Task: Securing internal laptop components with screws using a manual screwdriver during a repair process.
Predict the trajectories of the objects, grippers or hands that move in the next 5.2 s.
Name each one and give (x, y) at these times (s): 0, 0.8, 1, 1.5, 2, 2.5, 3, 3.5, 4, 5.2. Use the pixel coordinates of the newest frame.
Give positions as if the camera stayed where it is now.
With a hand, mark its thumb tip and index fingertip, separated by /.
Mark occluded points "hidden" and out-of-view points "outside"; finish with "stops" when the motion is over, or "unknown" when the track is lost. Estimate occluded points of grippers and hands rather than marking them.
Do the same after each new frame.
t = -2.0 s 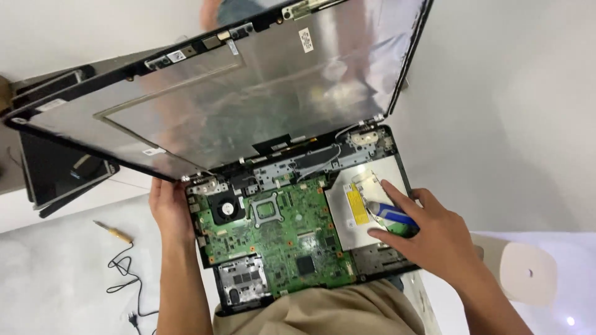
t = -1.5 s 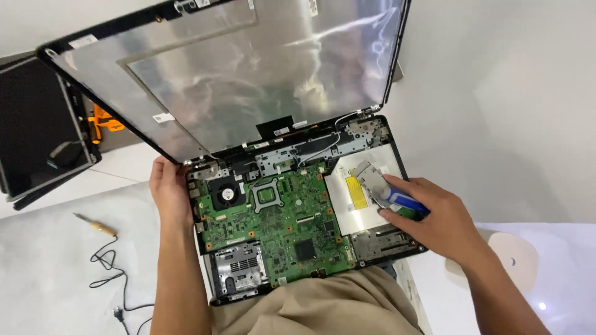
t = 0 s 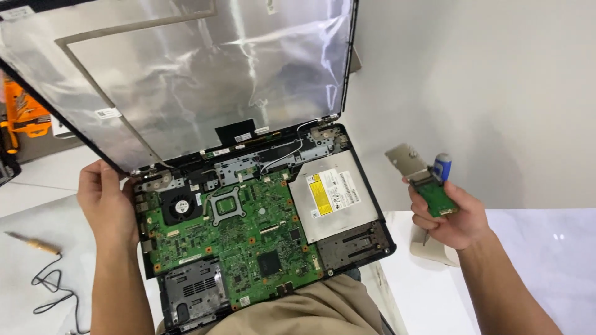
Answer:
blue-handled screwdriver: (441, 168) (343, 208) (364, 204) (339, 224) (355, 233) (351, 258) (352, 274) (359, 262) (350, 271) (351, 269)
small green circuit board with metal card cage: (423, 181) (336, 216) (320, 213) (323, 229) (331, 233) (324, 243) (320, 262) (321, 254) (316, 259) (320, 254)
left hand: (106, 165)/(114, 164) (109, 169)/(116, 167) (110, 172)/(118, 170) (115, 167)/(127, 169) (107, 181)/(114, 184) (254, 251)/(255, 244) (280, 285)/(281, 277) (278, 282)/(280, 269) (283, 287)/(283, 277) (284, 286)/(286, 272)
right hand: (446, 184)/(409, 179) (332, 222)/(362, 208) (358, 209)/(367, 203) (353, 226)/(334, 208) (360, 237)/(330, 216) (364, 256)/(327, 233) (367, 272)/(330, 251) (373, 266)/(334, 247) (363, 269)/(329, 253) (371, 267)/(334, 246)

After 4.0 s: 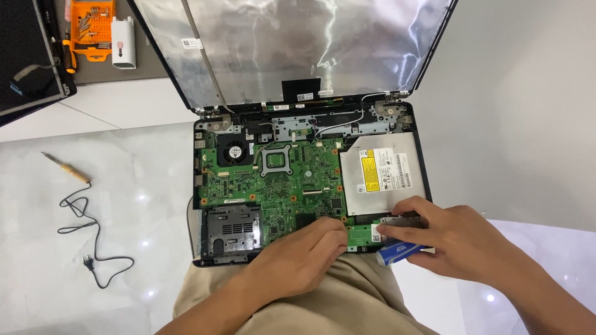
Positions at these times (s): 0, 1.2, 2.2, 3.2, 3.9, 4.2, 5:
blue-handled screwdriver: (399, 252) (395, 252) (368, 255) (501, 263) (442, 278) (436, 276) (424, 274)
small green circuit board with metal card cage: (376, 233) (377, 229) (368, 230) (441, 236) stops
left hand: (341, 252)/(342, 242) (339, 252)/(343, 238) (339, 240)/(341, 233) (378, 194)/(385, 194) (385, 187)/(410, 186) stops
right hand: (411, 254)/(381, 231) (415, 254)/(383, 226) (372, 258)/(360, 235) (483, 275)/(489, 247) (424, 284)/(439, 272) (418, 283)/(436, 273) (406, 279)/(422, 274)

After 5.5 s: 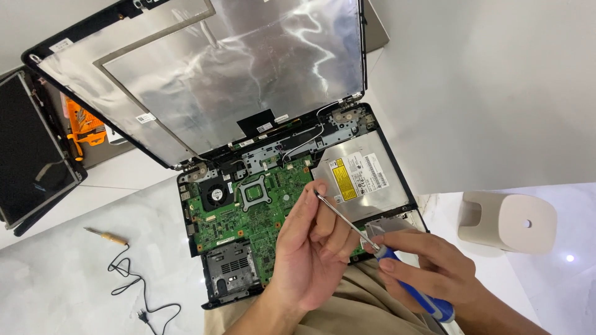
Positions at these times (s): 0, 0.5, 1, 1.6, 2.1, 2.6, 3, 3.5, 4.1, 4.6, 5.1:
blue-handled screwdriver: (391, 262) (381, 258) (377, 258) (377, 258) (377, 256) (382, 258) (395, 247) (428, 207) (500, 188) (515, 207) (507, 208)
tiny black screw: (316, 193) (314, 189) (312, 189) (313, 185) (313, 183) (317, 177) (321, 175) (339, 179) (418, 169) (452, 204) (457, 216)
left hand: (310, 195)/(324, 192) (305, 192)/(317, 192) (305, 194)/(315, 196) (305, 187)/(312, 194) (305, 188)/(319, 185) (308, 182)/(325, 179) (310, 178)/(329, 176) (334, 184)/(351, 176) (375, 222)/(375, 202) (389, 235)/(381, 208) (383, 230)/(375, 208)
right hand: (379, 272)/(384, 267) (366, 276)/(366, 266) (358, 276)/(359, 265) (359, 275)/(359, 268) (359, 273)/(362, 266) (362, 270)/(366, 260) (379, 252)/(380, 235) (431, 221)/(421, 191) (509, 203)/(496, 176) (528, 218)/(508, 195) (524, 214)/(510, 198)

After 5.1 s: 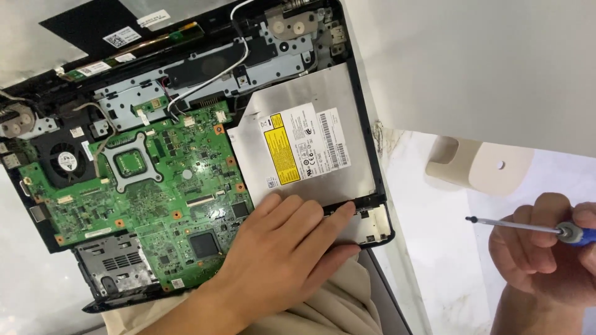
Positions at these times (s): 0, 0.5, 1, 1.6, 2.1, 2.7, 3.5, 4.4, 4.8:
blue-handled screwdriver: (564, 232) (563, 233) (562, 232) (560, 230) (521, 226) (491, 216) (488, 232) (487, 252) (485, 257)
tiny black screw: (471, 220) (468, 221) (463, 220) (452, 219) (380, 214) (363, 214) (360, 209) stops
left hand: (355, 243)/(350, 205) (353, 244)/(351, 206) (352, 243)/(356, 212) (347, 239)/(355, 215) (346, 239)/(353, 212) stops
right hand: (585, 246)/(581, 223) (584, 252)/(582, 227) (580, 250)/(579, 227) (580, 247)/(575, 223) (517, 234)/(499, 216) (481, 228)/(471, 198) (454, 240)/(454, 206) (431, 248)/(431, 212) (427, 247)/(426, 214)

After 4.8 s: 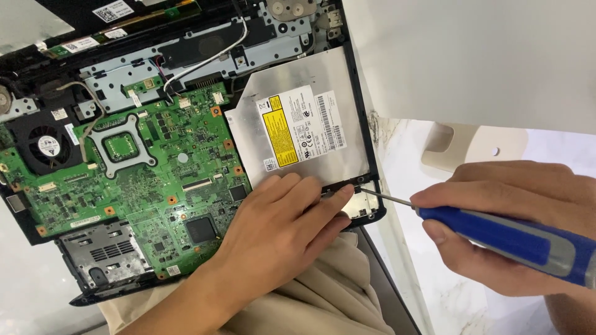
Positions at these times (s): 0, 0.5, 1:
blue-handled screwdriver: (484, 231) (471, 244) (430, 250)
right hand: (426, 225)/(426, 191) (416, 234)/(411, 202) (398, 241)/(394, 203)

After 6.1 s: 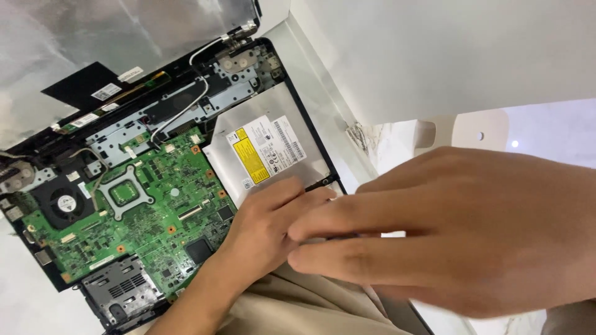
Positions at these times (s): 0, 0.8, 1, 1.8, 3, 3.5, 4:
blue-handled screwdriver: hidden (333, 251) (346, 251) (358, 252) hidden (366, 245) (364, 238)
left hand: (310, 216)/(325, 194) (305, 215)/(317, 190) (312, 207)/(326, 191) (320, 213)/(329, 191) (309, 212)/(337, 190) (322, 210)/(342, 185) (331, 208)/(339, 192)
right hand: (371, 275)/(322, 259) (345, 257)/(319, 228) (360, 246)/(341, 225) (356, 258)/(361, 241) (366, 255)/(319, 239) (352, 250)/(338, 228) (343, 248)/(364, 228)

